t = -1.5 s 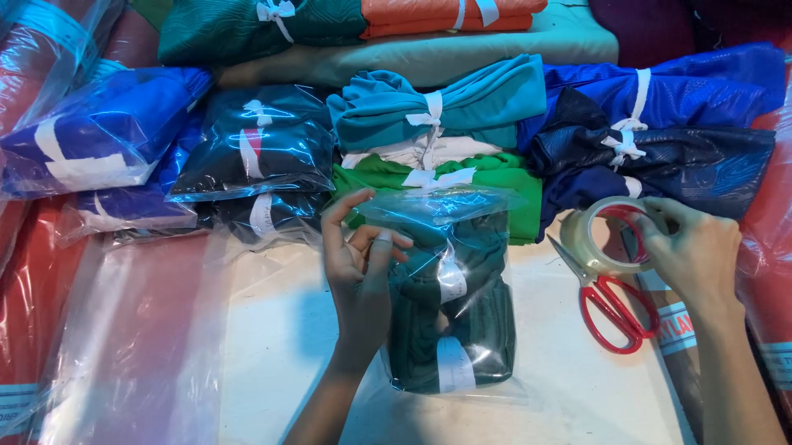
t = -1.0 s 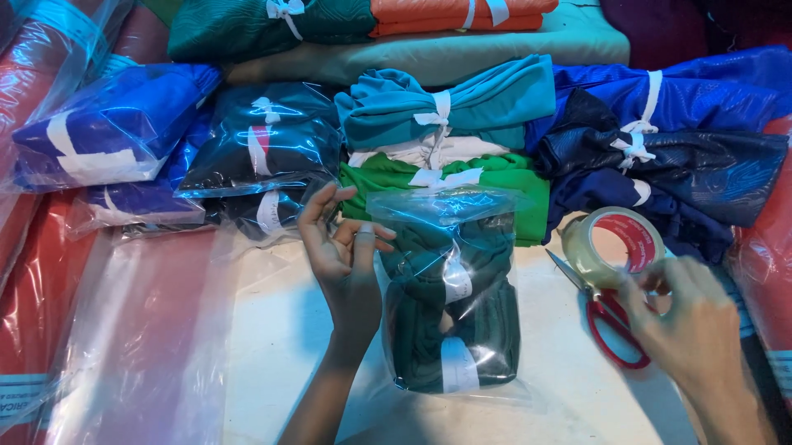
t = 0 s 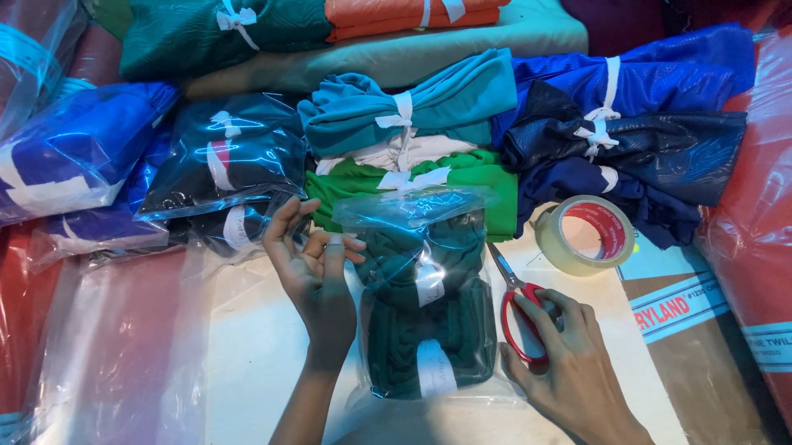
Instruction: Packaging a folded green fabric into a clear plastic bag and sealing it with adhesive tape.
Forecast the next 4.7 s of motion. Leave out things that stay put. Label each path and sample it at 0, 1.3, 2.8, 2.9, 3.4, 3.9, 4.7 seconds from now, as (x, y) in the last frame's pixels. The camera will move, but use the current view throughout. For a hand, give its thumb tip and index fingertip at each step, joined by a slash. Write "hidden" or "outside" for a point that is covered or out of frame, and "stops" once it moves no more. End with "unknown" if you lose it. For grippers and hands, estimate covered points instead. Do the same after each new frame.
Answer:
clear plastic bag with dark green fabric: (423, 300) (423, 300) (428, 308) (426, 311) (429, 314) stops
red-handled scissors: (519, 297) (517, 278) stops
strip of clear tape: (297, 222) (407, 227) (449, 135) (442, 136) (436, 143) (430, 156) (521, 157)
left hand: (340, 240)/(300, 204) (401, 275)/(429, 251) (381, 248)/(354, 155) (376, 242)/(349, 155) (428, 255)/(395, 207) (382, 222)/(378, 221) (370, 207)/(346, 165)
right hand: (505, 352)/(521, 290) (423, 228)/(410, 240) (444, 225)/(458, 127) (437, 246)/(452, 130) (426, 244)/(446, 135) (426, 263)/(433, 149) (456, 234)/(534, 155)

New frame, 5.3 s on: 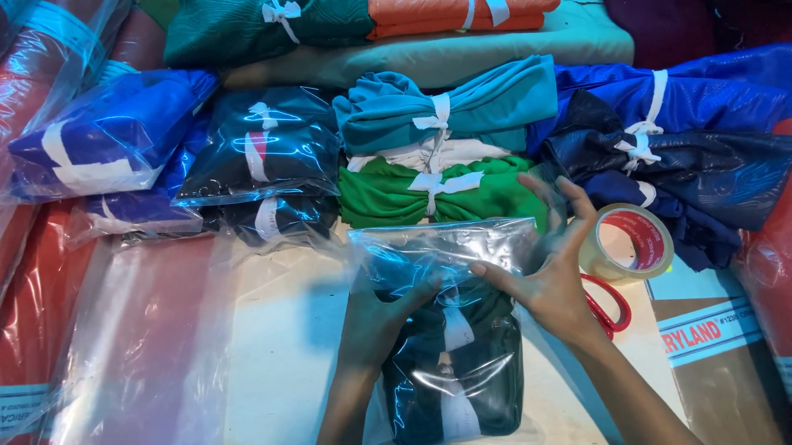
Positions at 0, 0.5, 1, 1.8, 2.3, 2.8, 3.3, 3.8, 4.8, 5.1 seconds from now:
strip of clear tape: (548, 180) (492, 196) (557, 172) (560, 182) (568, 179) (551, 188) (559, 187) (460, 244) (446, 267) (446, 268)
left hand: (434, 278)/(405, 243) (428, 272)/(407, 246) (420, 266)/(414, 260) (375, 256)/(390, 227) (385, 261)/(387, 246) (383, 264)/(383, 236) (420, 271)/(420, 259) (419, 274)/(415, 261) (430, 282)/(418, 259) (421, 270)/(419, 260)
right hand: (480, 270)/(558, 181) (455, 270)/(504, 194) (508, 235)/(564, 173) (506, 254)/(566, 192) (518, 249)/(572, 185) (499, 255)/(557, 197) (500, 260)/(563, 191) (463, 241)/(463, 264) (445, 278)/(447, 282) (443, 278)/(441, 280)

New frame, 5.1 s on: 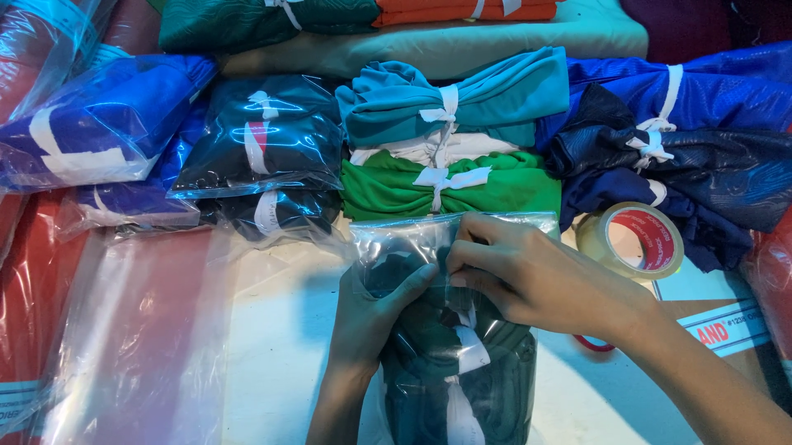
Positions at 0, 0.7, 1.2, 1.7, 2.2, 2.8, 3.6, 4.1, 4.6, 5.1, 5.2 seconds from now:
left hand: (429, 268)/(426, 257) (432, 269)/(427, 259) (431, 269)/(424, 253) (428, 268)/(424, 256) (426, 267)/(422, 255) (420, 267)/(411, 244) (445, 266)/(436, 251) (455, 262)/(429, 261) (459, 254)/(414, 236) (444, 287)/(404, 226) (421, 260)/(404, 221)
right hand: (453, 277)/(449, 279) (467, 277)/(459, 288) (455, 278)/(456, 283) (457, 286)/(462, 284) (463, 266)/(459, 236) (484, 260)/(572, 184) (475, 276)/(529, 211) (468, 264)/(523, 214) (471, 274)/(516, 216) (471, 281)/(503, 211) (495, 250)/(508, 209)

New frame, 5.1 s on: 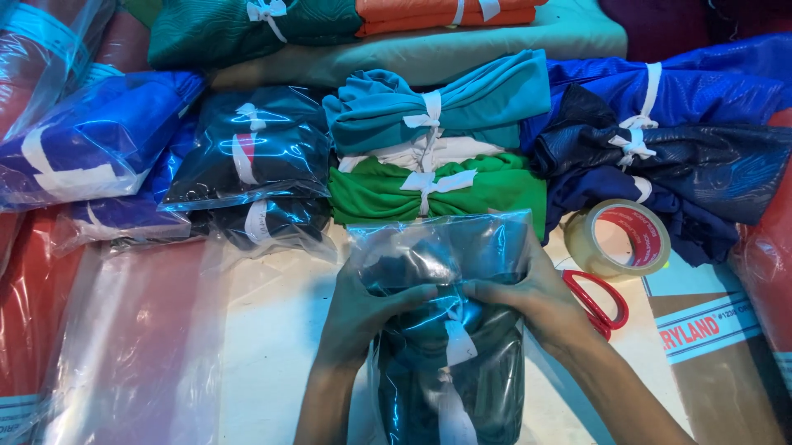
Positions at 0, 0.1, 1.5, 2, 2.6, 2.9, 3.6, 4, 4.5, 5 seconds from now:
clear plastic bag with dark green fabric: (447, 334) (446, 333) (441, 332) (442, 330) (451, 338) (452, 341) (448, 337) (448, 348) (449, 348) (455, 352)
strip of clear tape: (449, 283) (443, 276) (438, 268) (443, 266) (446, 277) (445, 279) (444, 276) (443, 285) (445, 285) (451, 291)
left hand: (428, 291)/(391, 232) (405, 265)/(391, 227) (391, 243)/(391, 232) (427, 263)/(397, 239) (448, 272)/(405, 240) (448, 263)/(411, 238) (429, 269)/(408, 256) (373, 249)/(389, 251) (374, 241)/(389, 243) (388, 242)/(399, 238)
right hand: (455, 285)/(488, 214) (479, 253)/(493, 212) (479, 248)/(490, 203) (472, 270)/(484, 231) (450, 271)/(488, 238) (447, 271)/(492, 231) (469, 269)/(483, 238) (516, 250)/(504, 249) (518, 235)/(512, 239) (498, 241)/(497, 234)

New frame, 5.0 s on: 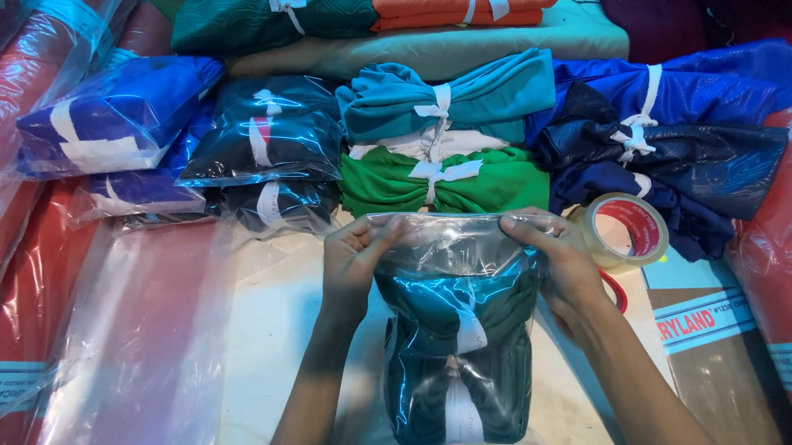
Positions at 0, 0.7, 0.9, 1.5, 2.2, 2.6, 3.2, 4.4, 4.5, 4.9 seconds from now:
strip of clear tape: (455, 271) (447, 266) (448, 262) (453, 253) (458, 261) (455, 265) (460, 267) (467, 284) (466, 280) (458, 271)
left hand: (397, 219)/(407, 218) (374, 217)/(385, 208) (416, 228)/(405, 217) (369, 206)/(387, 204) (452, 264)/(424, 242) (459, 251)/(425, 235) (444, 263)/(434, 239) (463, 285)/(433, 249) (460, 277)/(435, 246) (460, 254)/(431, 238)
right hand: (503, 223)/(502, 219) (506, 241)/(496, 220) (507, 231)/(496, 213) (502, 235)/(510, 207) (466, 267)/(495, 234) (467, 265)/(498, 237) (479, 262)/(489, 250) (468, 278)/(484, 260) (476, 265)/(490, 256) (474, 261)/(492, 260)

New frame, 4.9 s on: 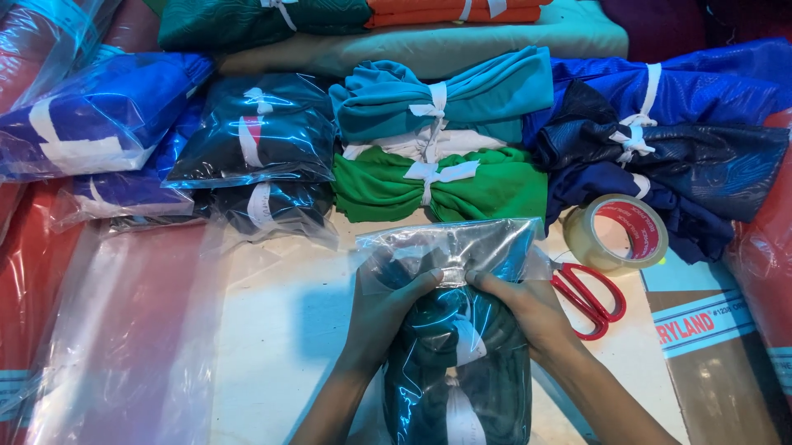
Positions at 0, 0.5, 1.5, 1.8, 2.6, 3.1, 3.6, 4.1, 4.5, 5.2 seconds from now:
clear plastic bag with dark green fabric: (457, 336) (455, 333) (453, 332) (452, 337) (451, 341) (458, 349) (446, 341) (437, 328) (452, 294) (449, 284)
strip of clear tape: (454, 276) (455, 277) (450, 273) (451, 278) (450, 280) (458, 291) (446, 281) (437, 268) (452, 233) (450, 223)
left hand: (456, 259)/(427, 241) (447, 255)/(424, 244) (379, 220)/(396, 232) (382, 228)/(394, 229) (387, 232)/(404, 232) (402, 238)/(418, 240) (379, 236)/(396, 237) (359, 225)/(381, 229) (410, 266)/(421, 247) (423, 280)/(421, 249)
right hand: (471, 266)/(489, 263) (469, 277)/(481, 265) (517, 233)/(509, 225) (515, 227)/(509, 223) (519, 225)/(512, 222) (509, 239)/(505, 237) (505, 239)/(491, 221) (478, 273)/(471, 246) (511, 235)/(499, 228) (487, 258)/(485, 232)

